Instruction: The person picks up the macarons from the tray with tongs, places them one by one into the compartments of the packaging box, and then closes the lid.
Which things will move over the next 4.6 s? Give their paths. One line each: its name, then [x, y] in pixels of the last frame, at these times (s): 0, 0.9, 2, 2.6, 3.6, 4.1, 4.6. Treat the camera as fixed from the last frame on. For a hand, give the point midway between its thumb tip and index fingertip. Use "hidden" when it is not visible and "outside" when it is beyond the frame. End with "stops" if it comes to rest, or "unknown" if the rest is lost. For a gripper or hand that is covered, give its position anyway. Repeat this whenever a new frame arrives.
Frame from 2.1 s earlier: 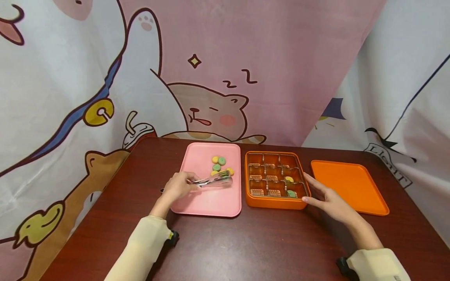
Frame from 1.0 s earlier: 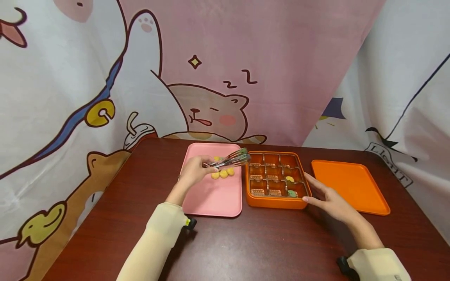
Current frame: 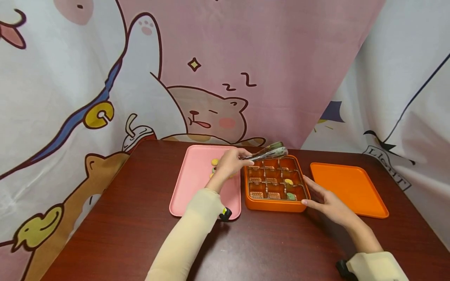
metal tongs: [263, 155] [270, 162] [259, 158] [221, 159] [193, 179] stops
green macaron: [279, 148] [287, 159] [285, 170] stops
left hand: [258, 160] [268, 164] [256, 160] [220, 164] [189, 182] stops

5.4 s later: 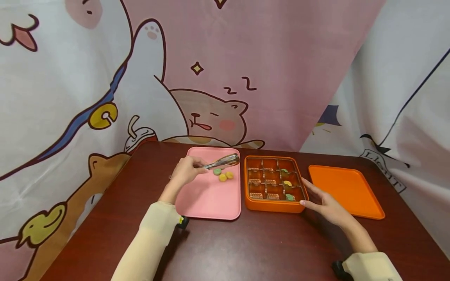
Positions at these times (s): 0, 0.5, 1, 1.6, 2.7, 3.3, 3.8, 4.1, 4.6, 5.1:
metal tongs: [216, 164] [236, 161] [251, 161] [256, 162] [255, 158] [217, 159] [199, 163] [195, 166] stops
yellow macaron: [233, 160] [254, 157] [269, 158] [273, 160] [269, 169] stops
left hand: [213, 170] [233, 165] [249, 165] [253, 166] [252, 162] [217, 162] [197, 166] [195, 169] stops

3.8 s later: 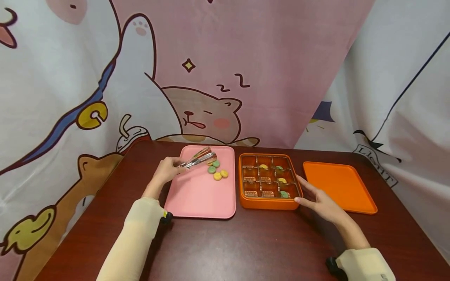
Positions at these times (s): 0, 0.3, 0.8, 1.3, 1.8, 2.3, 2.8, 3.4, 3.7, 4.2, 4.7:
metal tongs: [193, 162] [189, 166] [189, 167] [188, 167] [189, 165] [197, 160] [204, 158] [219, 160] [227, 162] [242, 169] [246, 170]
yellow macaron: [210, 162] [210, 162] [210, 162] [209, 162] [208, 159] [215, 154] [223, 152] [239, 154] [248, 157] [263, 165] [266, 180]
left hand: [191, 165] [189, 168] [190, 169] [189, 170] [189, 169] [195, 164] [203, 163] [218, 165] [226, 166] [239, 173] [245, 175]

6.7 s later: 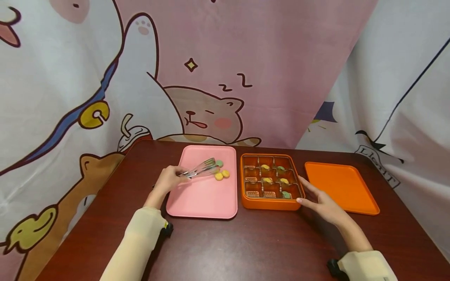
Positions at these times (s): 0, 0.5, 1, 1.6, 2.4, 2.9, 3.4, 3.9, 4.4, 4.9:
metal tongs: [193, 172] [194, 173] [194, 171] [198, 168] [209, 166] [220, 169] [232, 171] [242, 177] [249, 183] [250, 182]
green macaron: [213, 169] [213, 168] [212, 166] [217, 161] [229, 159] [239, 160] [253, 164] [264, 170] [271, 178] [270, 195]
left hand: [193, 176] [194, 176] [193, 175] [196, 172] [208, 172] [218, 173] [230, 177] [239, 181] [246, 185] [246, 185]

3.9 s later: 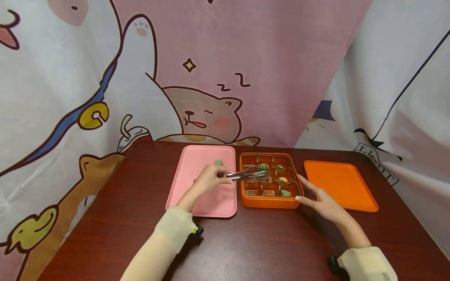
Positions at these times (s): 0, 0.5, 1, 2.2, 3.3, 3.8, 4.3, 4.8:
metal tongs: [241, 176] [248, 182] [249, 181] [212, 170] [200, 177] [198, 180] stops
green macaron: [263, 169] [269, 177] [269, 194] stops
left hand: [238, 180] [245, 184] [245, 184] [212, 175] [197, 181] [195, 183] stops

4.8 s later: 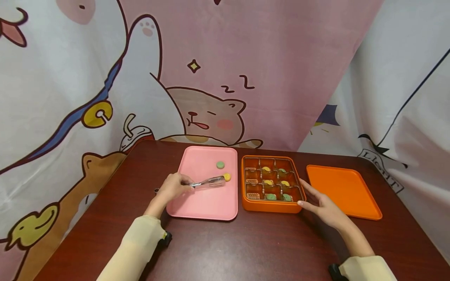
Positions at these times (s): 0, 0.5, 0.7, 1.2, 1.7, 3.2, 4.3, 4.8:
metal tongs: [200, 184] [202, 183] [202, 183] [207, 180] [216, 184] [236, 188] [237, 185] [223, 175]
yellow macaron: [220, 180] [222, 179] [223, 179] [228, 177] [238, 181] [258, 186] [253, 196] [253, 196]
left hand: [198, 188] [200, 188] [200, 187] [205, 186] [213, 189] [233, 192] [233, 190] [222, 180]

